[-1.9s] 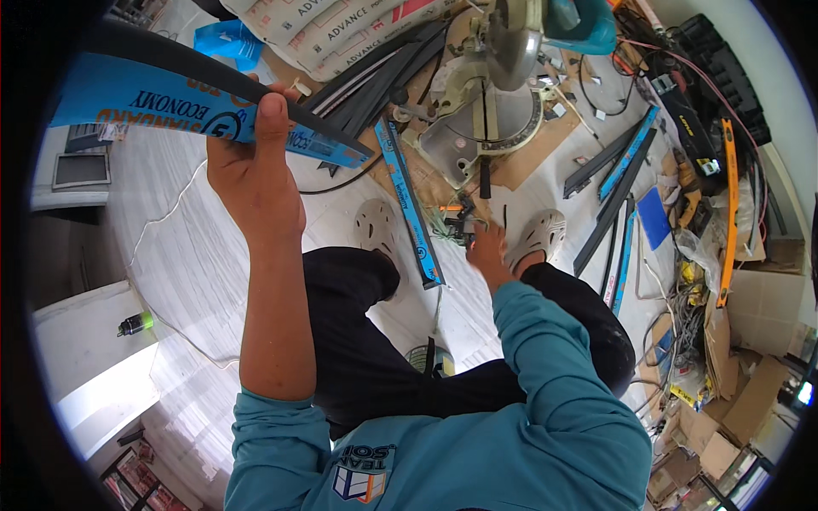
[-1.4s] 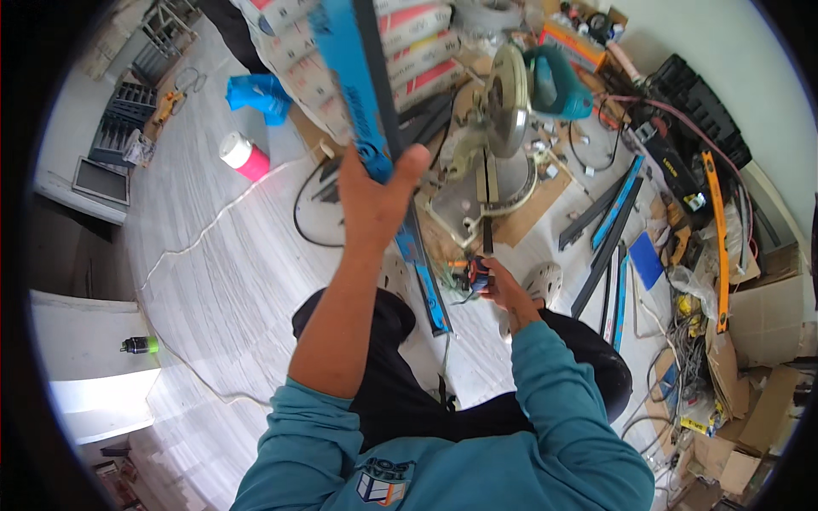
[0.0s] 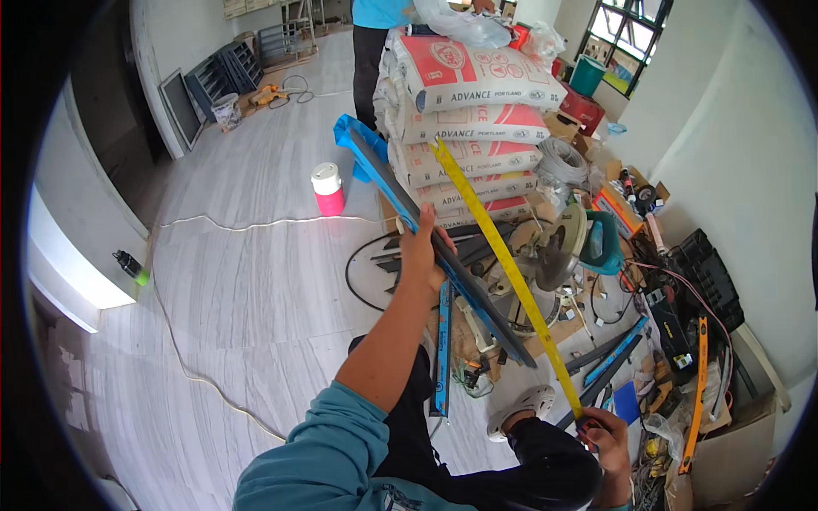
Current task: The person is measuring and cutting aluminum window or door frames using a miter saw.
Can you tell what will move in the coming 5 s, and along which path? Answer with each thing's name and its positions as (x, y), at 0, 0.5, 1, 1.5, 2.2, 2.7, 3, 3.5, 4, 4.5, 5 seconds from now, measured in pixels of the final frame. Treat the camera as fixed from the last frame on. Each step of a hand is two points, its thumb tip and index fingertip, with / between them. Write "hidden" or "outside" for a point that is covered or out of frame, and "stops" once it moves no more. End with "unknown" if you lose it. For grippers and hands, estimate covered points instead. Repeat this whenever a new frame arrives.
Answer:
black aluminum profile with blue film: (431, 243) (437, 246) (443, 271) (421, 276) (422, 289) (397, 248) (365, 226) (380, 299) (361, 317) (392, 305) (408, 278)
orange and blue tape measure: (591, 434) (544, 402) (548, 409) (551, 401) (548, 402) (583, 390) (604, 388) (550, 379) (506, 374) (475, 369) (475, 369)
left hand: (427, 207)/(431, 212) (410, 215)/(454, 226) (403, 214)/(445, 226) (367, 206)/(404, 214) (363, 199)/(409, 213) (372, 198)/(393, 210) (350, 203)/(351, 200) (328, 300)/(347, 296) (326, 283)/(339, 287) (351, 292)/(372, 294) (412, 306)/(416, 313)
right hand: (589, 431)/(584, 414) (543, 401)/(536, 383) (551, 409)/(543, 391) (550, 402)/(536, 389) (546, 405)/(532, 391) (576, 403)/(566, 372) (620, 382)/(606, 359) (548, 385)/(543, 383) (464, 388)/(465, 370) (434, 368)/(430, 371) (426, 359)/(427, 359)

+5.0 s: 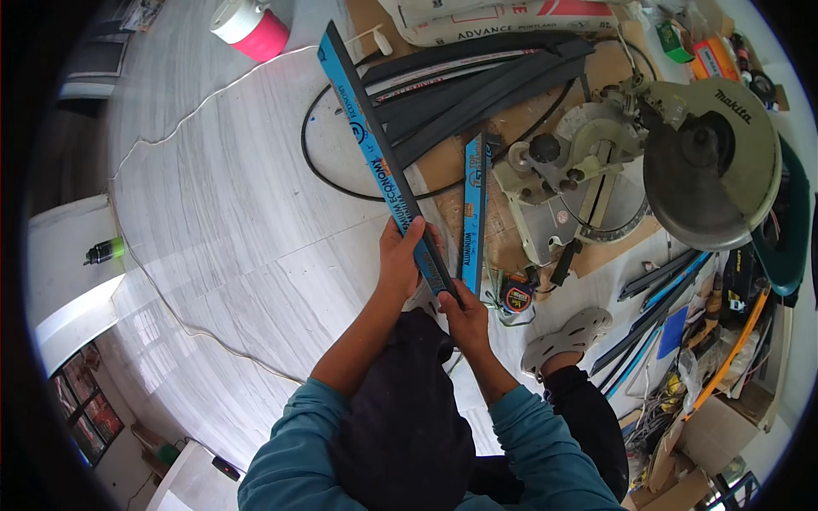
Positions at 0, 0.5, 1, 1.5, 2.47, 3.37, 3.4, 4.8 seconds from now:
black aluminum profile with blue film: (387, 172) (326, 175) (326, 176) (333, 177) stops
black aluminum profile with blue film: (473, 224) (473, 224) (470, 225) (447, 237) (454, 255) (501, 202) stops
Makita miter saw with teal handle: (709, 164) (709, 164) (709, 164) (709, 164) (709, 164) (709, 164) (709, 164) (656, 193)
left hand: (406, 213)/(417, 219) (352, 196)/(339, 198) (364, 221)/(344, 209) (452, 227)/(456, 212) (500, 258)/(490, 224) (532, 206)/(496, 173) (532, 206)/(498, 173) (537, 204)/(511, 177)
right hand: (439, 295)/(442, 283) (468, 312)/(473, 300) (456, 314)/(485, 294) (463, 339)/(479, 307) (469, 327)/(476, 298) (726, 342)/(730, 335) (759, 337)/(764, 327) (709, 280)/(675, 270)

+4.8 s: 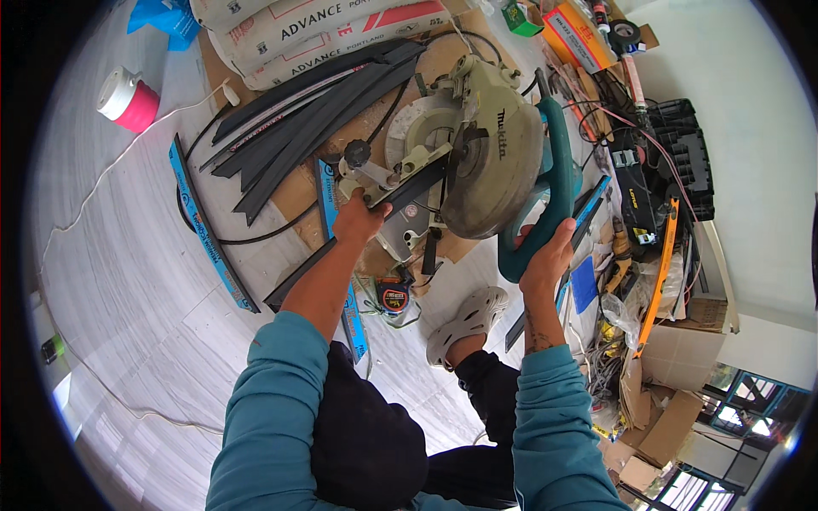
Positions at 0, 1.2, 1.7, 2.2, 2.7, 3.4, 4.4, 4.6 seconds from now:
black aluminum profile with blue film: (364, 220) (363, 223) (365, 222) (362, 222) (362, 223) (364, 220) (360, 229) (340, 256)
Makita miter saw with teal handle: (495, 160) (495, 160) (493, 161) (487, 162) (497, 157) (495, 159) (482, 166) (474, 166)
left hand: (389, 207)/(362, 189) (388, 206)/(363, 192) (389, 206)/(362, 189) (389, 208)/(361, 191) (389, 207)/(361, 193) (391, 205)/(364, 192) (384, 213)/(356, 200) (347, 250)/(332, 259)
right hand: (575, 221)/(538, 224) (576, 220)/(540, 223) (570, 222)/(538, 226) (561, 229)/(524, 232) (582, 214)/(545, 222) (576, 219)/(539, 225) (540, 239)/(511, 236) (533, 237)/(504, 235)

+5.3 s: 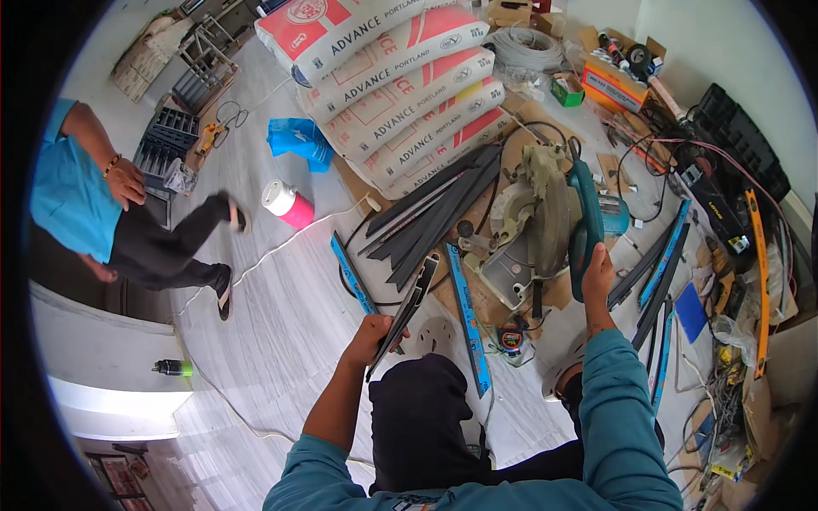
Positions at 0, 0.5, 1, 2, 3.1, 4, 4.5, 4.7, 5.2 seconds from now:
black aluminum profile with blue film: (401, 317) (412, 317) (461, 294) (330, 317) (322, 322) (364, 313) (383, 295) (346, 296) (452, 308)
Makita miter saw with teal handle: (552, 217) (553, 210) (551, 194) stops
left hand: (386, 318)/(407, 336) (393, 320)/(412, 335) (484, 293)/(465, 293) (321, 351)/(356, 339) (337, 369)/(329, 325) (371, 355)/(357, 320) (380, 336)/(366, 311) (368, 347)/(348, 316) (448, 313)/(440, 304)
right hand: (603, 244)/(588, 256) (613, 202)/(602, 218) (622, 167)/(609, 191) (622, 199)/(631, 189) (618, 193)/(630, 182) (617, 197)/(630, 187) (602, 226)/(611, 224) (523, 318)/(523, 318) (579, 278)/(582, 275)

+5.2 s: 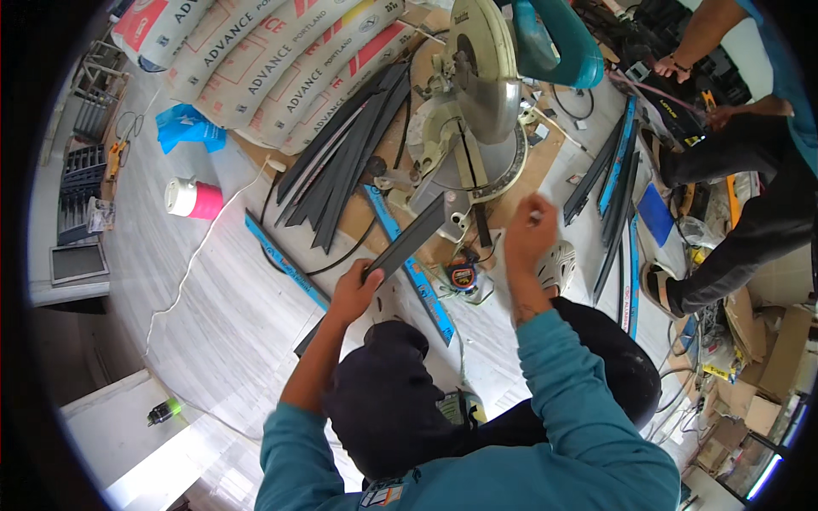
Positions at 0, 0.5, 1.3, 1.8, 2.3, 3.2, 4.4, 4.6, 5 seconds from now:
black aluminum profile with blue film: (383, 264) (416, 217) (418, 223) stops
Makita miter saw with teal handle: (488, 70) (496, 78) (500, 123) (501, 126) (501, 124) (500, 126) (501, 130) (502, 134) (500, 121)
left hand: (380, 272)/(370, 262) (432, 203)/(402, 196) (437, 202)/(405, 195) unknown
right hand: (526, 201)/(530, 197) outside/(547, 5) (572, 129)/(551, 153) (570, 138)/(553, 154) (573, 137)/(552, 157) (571, 137)/(552, 156) (569, 148)/(549, 164) (561, 164)/(544, 171) (574, 135)/(555, 155)

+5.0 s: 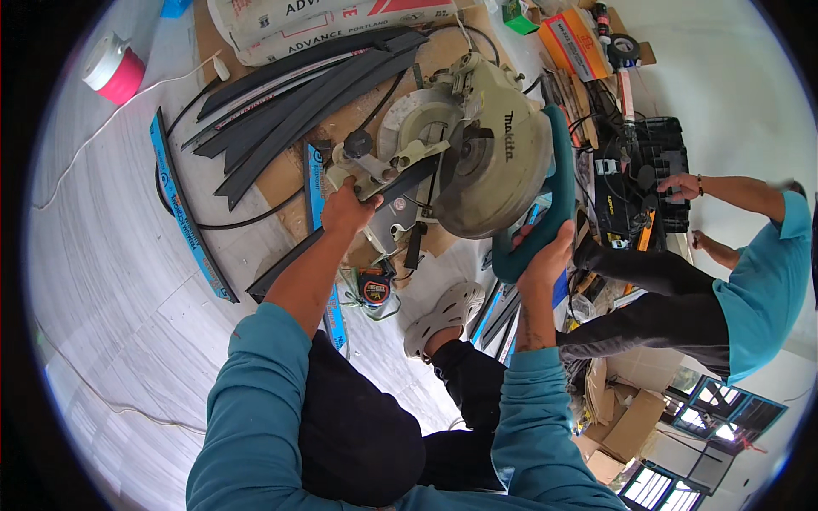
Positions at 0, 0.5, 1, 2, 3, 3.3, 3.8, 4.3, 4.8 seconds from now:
black aluminum profile with blue film: (348, 212) (352, 211) (350, 212) (178, 257) (199, 242) stops
black aluminum profile with blue film: (316, 211) (316, 211) (316, 211) (316, 211) (316, 211) (324, 250) (251, 235) (560, 389) (594, 374)
Makita miter saw with teal handle: (495, 158) (494, 162) (480, 167) (492, 163) (532, 140) (542, 160) (617, 197) (677, 276) (677, 276)
left hand: (380, 199)/(353, 180) (382, 199)/(355, 180) (380, 200)/(351, 177) (190, 232)/(199, 233) (336, 238)/(309, 234) (331, 228)/(310, 222) (167, 225)/(170, 202) (410, 483)/(343, 180) (369, 339)/(426, 229)
right hand: (571, 224)/(538, 225) (567, 226)/(533, 228) (536, 239)/(506, 234) (563, 230)/(532, 227) (634, 164)/(647, 164) (638, 169)/(650, 171) (623, 177)/(634, 172) (620, 291)/(599, 255) (643, 329)/(638, 306)

